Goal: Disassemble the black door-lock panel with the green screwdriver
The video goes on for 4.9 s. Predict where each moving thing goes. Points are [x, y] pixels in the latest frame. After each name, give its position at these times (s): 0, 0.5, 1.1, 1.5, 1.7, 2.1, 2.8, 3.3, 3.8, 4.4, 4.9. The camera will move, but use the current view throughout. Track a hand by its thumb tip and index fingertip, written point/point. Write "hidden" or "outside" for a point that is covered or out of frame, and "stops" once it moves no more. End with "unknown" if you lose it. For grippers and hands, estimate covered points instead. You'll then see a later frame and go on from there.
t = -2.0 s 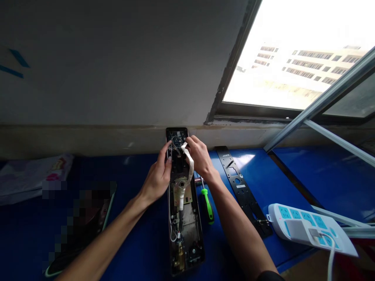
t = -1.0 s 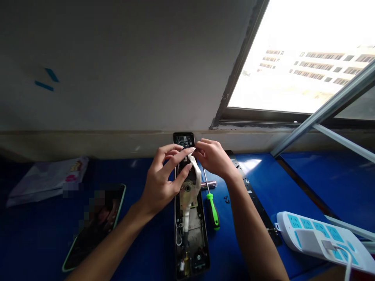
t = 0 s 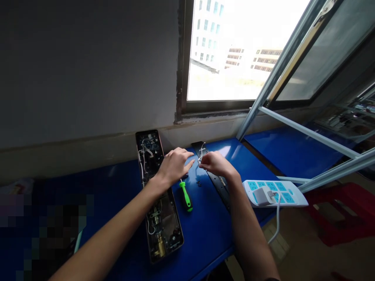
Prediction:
white wrapped cable harness: [202, 156] [205, 156] [216, 179] stops
square metal plate: [159, 190] [159, 190] [159, 190] [159, 190] [161, 190] [161, 190] [189, 167] [197, 171] stops
left hand: [194, 161]/[195, 156] [197, 177]/[195, 177] [174, 171]/[180, 165] [152, 174]/[159, 162] [152, 180]/[156, 173] [159, 185]/[159, 179] [191, 162]/[189, 159] [199, 166]/[196, 165] [190, 166]/[190, 161] [154, 187]/[155, 182] [167, 177]/[168, 173]
right hand: [196, 165]/[199, 164] [198, 171]/[200, 167] [179, 183]/[186, 179] [176, 182]/[180, 178] [175, 181]/[181, 178] [175, 191]/[179, 188] [196, 161]/[201, 161] [202, 157]/[205, 159] [196, 157]/[198, 161] [167, 177]/[167, 180] [179, 166]/[180, 168]

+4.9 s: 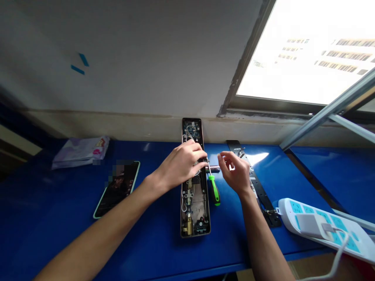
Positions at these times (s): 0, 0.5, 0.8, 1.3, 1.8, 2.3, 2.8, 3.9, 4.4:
green and black screwdriver: [214, 188] [214, 188] [214, 188] [214, 188] [214, 188] [214, 188] [213, 191] [218, 156] [208, 162]
left hand: [207, 164]/[208, 160] [237, 166]/[234, 166] [234, 167]/[232, 170] [233, 166]/[232, 167] [208, 147]/[220, 146] [180, 165]/[190, 168] [173, 173]/[180, 169] [176, 200]/[168, 154] [177, 197]/[170, 157]
right hand: [219, 157]/[218, 159] [248, 149]/[246, 153] [250, 149]/[247, 154] [247, 150]/[244, 154] [232, 159]/[224, 153] [224, 165]/[221, 161] [212, 185]/[211, 179] [204, 153]/[209, 141] [198, 161]/[198, 151]

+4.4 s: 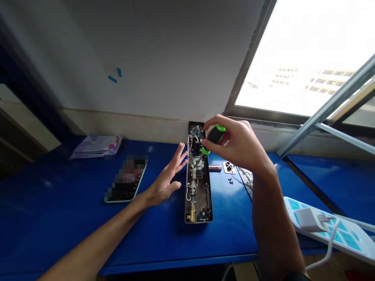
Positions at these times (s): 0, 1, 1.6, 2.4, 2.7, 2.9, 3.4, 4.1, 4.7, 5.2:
green and black screwdriver: [213, 138] [203, 147] [207, 147] [209, 147] [207, 145] [207, 145] [207, 145] [208, 146] [208, 143] [209, 141]
left hand: [184, 180]/[180, 145] [190, 177]/[189, 152] [190, 178]/[187, 153] [189, 178]/[178, 151] [190, 180]/[190, 154] [190, 178]/[193, 154] [190, 177]/[194, 153] [193, 177]/[194, 158] [192, 176]/[193, 158] [191, 173]/[192, 159]
right hand: [204, 142]/[204, 135] [192, 138]/[185, 137] [201, 142]/[186, 134] [195, 140]/[193, 141] [201, 147]/[188, 129] [199, 141]/[190, 132] [203, 145]/[188, 132] [195, 145]/[189, 132] [205, 147]/[190, 129] [208, 146]/[195, 134]

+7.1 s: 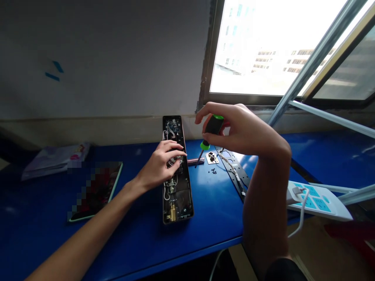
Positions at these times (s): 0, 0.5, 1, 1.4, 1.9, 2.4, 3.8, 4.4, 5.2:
green and black screwdriver: [211, 131] [169, 142] [158, 149] [164, 149] [164, 149] [161, 148] [165, 147] stops
left hand: [181, 158]/[187, 157] [159, 173]/[171, 164] [158, 169]/[165, 157] [163, 169]/[167, 153] [165, 172]/[167, 153] [165, 174]/[168, 157] [165, 174]/[165, 151] [166, 175]/[170, 156] [166, 176]/[171, 158]
right hand: [204, 137]/[196, 128] [165, 147]/[151, 136] [151, 152]/[141, 142] [134, 146]/[161, 147] [153, 141]/[140, 134] [156, 155]/[138, 145] [144, 144]/[151, 146] stops

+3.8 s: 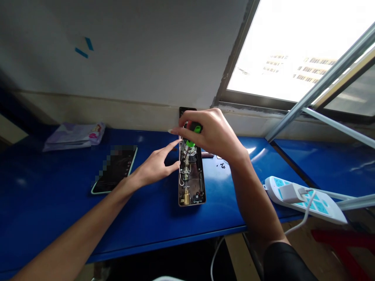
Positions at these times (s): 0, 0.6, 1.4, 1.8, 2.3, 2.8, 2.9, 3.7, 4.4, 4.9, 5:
left hand: [182, 161]/[180, 140] [183, 162]/[186, 145] [183, 162]/[187, 146] [182, 164]/[187, 147] [182, 163]/[187, 147] [182, 163]/[187, 147] [182, 163]/[188, 147] [181, 163]/[187, 150] [181, 163]/[187, 151] [181, 163]/[187, 149] [181, 163]/[186, 153]
right hand: [177, 128]/[180, 131] [177, 129]/[178, 130] [178, 129]/[178, 130] [189, 132]/[169, 122] [172, 130]/[179, 136] [182, 131]/[175, 123] [179, 129]/[179, 132] [185, 131]/[172, 128] [189, 135]/[166, 122] [179, 130]/[169, 128] [187, 133]/[164, 120]

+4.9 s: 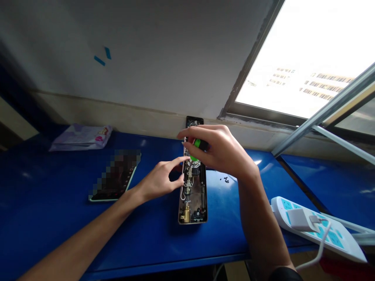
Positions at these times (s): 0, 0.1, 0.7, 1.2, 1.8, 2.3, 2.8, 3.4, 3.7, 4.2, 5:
green and black screwdriver: [198, 148] [199, 147] [200, 146] [199, 147] [200, 147] [201, 145] [201, 145] [228, 132] [262, 134] [271, 141] [244, 132]
small dark screw: hidden hidden hidden hidden hidden hidden hidden [194, 162] [215, 163] [228, 174] hidden
left hand: [185, 175]/[191, 160] [185, 175]/[191, 165] [185, 175]/[189, 164] [184, 174]/[190, 162] [184, 175]/[190, 164] [185, 175]/[191, 161] [184, 175]/[191, 156] [194, 164]/[197, 164] [216, 163]/[213, 170] [220, 172]/[221, 178] [208, 148]/[219, 144]
right hand: [188, 144]/[177, 141] [196, 148]/[173, 133] [192, 152]/[176, 136] [190, 149]/[178, 136] [188, 147]/[184, 143] [187, 147]/[183, 139] [194, 146]/[181, 133] [224, 136]/[211, 116] [258, 138]/[245, 119] [264, 142]/[254, 128] [238, 135]/[231, 126]

